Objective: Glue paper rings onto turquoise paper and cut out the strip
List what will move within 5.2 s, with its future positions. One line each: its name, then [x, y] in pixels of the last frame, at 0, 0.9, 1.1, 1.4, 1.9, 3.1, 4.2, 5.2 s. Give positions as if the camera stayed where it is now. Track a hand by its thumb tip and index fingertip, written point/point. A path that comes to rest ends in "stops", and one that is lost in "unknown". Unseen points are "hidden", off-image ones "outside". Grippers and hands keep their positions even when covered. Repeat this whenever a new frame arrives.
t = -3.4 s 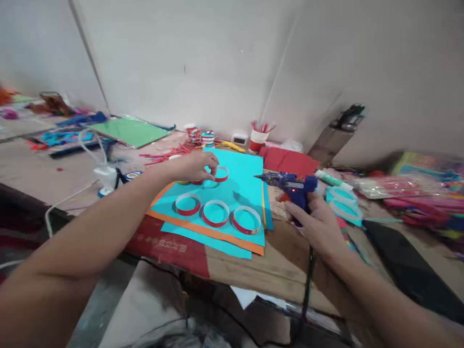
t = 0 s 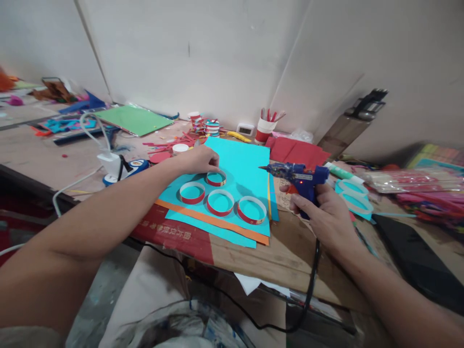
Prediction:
blue hot glue gun: [301, 178] [332, 169] [334, 167] [332, 171] [331, 172] [309, 200] [304, 192] [299, 187]
left hand: [221, 172]/[211, 171] [256, 215]/[253, 194] [260, 226]/[255, 199] [261, 226]/[252, 197] [260, 225]/[251, 200] [257, 225]/[250, 204] [252, 180]/[242, 181] [236, 177]/[231, 177]
right hand: [290, 192]/[290, 185] [314, 184]/[324, 181] [318, 184]/[325, 178] [317, 190]/[318, 172] [317, 192]/[317, 171] [308, 213]/[310, 215] [301, 206]/[295, 197] [296, 202]/[288, 188]

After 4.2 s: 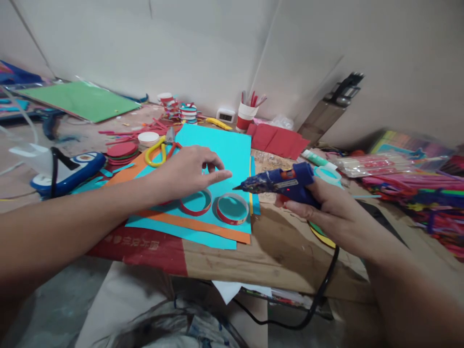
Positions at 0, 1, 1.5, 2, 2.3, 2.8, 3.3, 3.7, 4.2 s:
blue hot glue gun: [286, 183] [281, 178] [294, 172] [294, 172] [291, 172] [293, 175] [294, 180] stops
left hand: [231, 172]/[221, 173] [213, 168]/[209, 169] [237, 212]/[223, 193] [238, 227]/[224, 200] [235, 223]/[225, 200] [238, 224]/[231, 201] [239, 224]/[229, 202] [238, 224]/[230, 200] [241, 223]/[234, 198]
right hand: [282, 198]/[276, 188] [278, 195]/[270, 178] [292, 188]/[284, 164] [290, 189]/[280, 170] [288, 190]/[278, 173] [289, 192]/[280, 171] [295, 198]/[282, 182] [293, 200]/[281, 187] [294, 200]/[282, 187]

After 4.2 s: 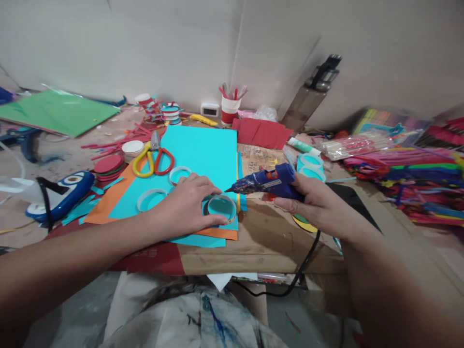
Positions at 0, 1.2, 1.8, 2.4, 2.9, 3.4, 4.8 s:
blue hot glue gun: [273, 182] [284, 174] stops
left hand: [228, 222]/[221, 198] [225, 252]/[236, 214] [229, 221]/[230, 199] [227, 222]/[225, 201] [227, 222]/[226, 202] [228, 222]/[225, 202] [226, 219]/[221, 197]
right hand: [270, 199]/[262, 186] [282, 193]/[271, 176] [280, 190]/[271, 172] [277, 191]/[271, 178] [275, 191]/[267, 173] [274, 192]/[265, 172] [279, 194]/[268, 169]

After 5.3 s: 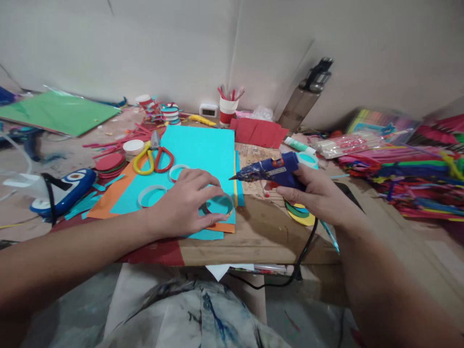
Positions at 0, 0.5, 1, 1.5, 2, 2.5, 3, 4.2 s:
blue hot glue gun: [276, 171] [273, 172] [271, 172] [272, 172] [275, 172] [275, 181] [260, 192] [245, 194]
left hand: [225, 216]/[223, 197] [225, 234]/[228, 215] [222, 224]/[227, 213] [219, 247]/[233, 215] [222, 247]/[232, 216] [223, 244]/[232, 216] [224, 241]/[232, 216] [226, 240]/[233, 214]
right hand: [274, 187]/[263, 164] [270, 188]/[261, 169] [269, 190]/[261, 170] [269, 189]/[262, 173] [271, 189]/[262, 168] [274, 198]/[265, 185] [260, 203]/[264, 201] [256, 203]/[250, 193]

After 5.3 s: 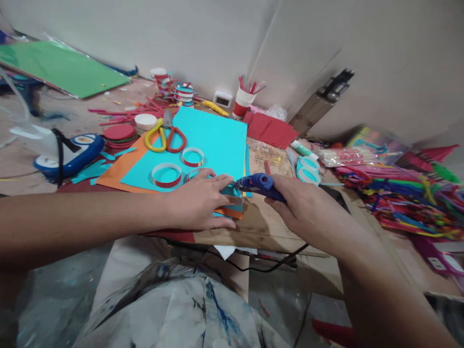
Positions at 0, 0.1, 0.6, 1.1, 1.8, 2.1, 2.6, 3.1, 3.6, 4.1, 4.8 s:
blue hot glue gun: [260, 185] [261, 184] [266, 184] [270, 184] [267, 185] [264, 185] [263, 186] [264, 188] [266, 189] [268, 191] [264, 188]
left hand: [234, 225]/[240, 203] [234, 225]/[241, 204] [239, 207]/[236, 192] [232, 202]/[225, 173] [234, 203]/[236, 174] [236, 201]/[236, 176] [236, 202]/[237, 177] [236, 201]/[236, 176] [234, 201]/[237, 175] [235, 201]/[235, 175] [235, 204]/[238, 179]

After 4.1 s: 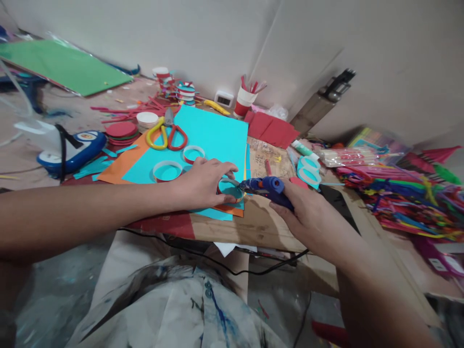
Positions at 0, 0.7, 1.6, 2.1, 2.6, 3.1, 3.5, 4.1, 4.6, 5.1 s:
blue hot glue gun: [268, 189] [265, 186] [257, 184] [266, 184] [269, 187] [270, 187] [268, 190] stops
left hand: [236, 199]/[236, 174] [236, 202]/[238, 177] [233, 197]/[234, 175] [234, 197]/[235, 174] [240, 198]/[241, 181] [241, 198]/[237, 185] stops
right hand: [273, 199]/[267, 191] [269, 196]/[267, 191] [262, 195]/[257, 185] [270, 196]/[270, 195] [271, 198]/[271, 195] [271, 199]/[272, 198] [272, 201]/[269, 197] [271, 201]/[265, 192] [273, 202]/[267, 193] [271, 201]/[268, 197]

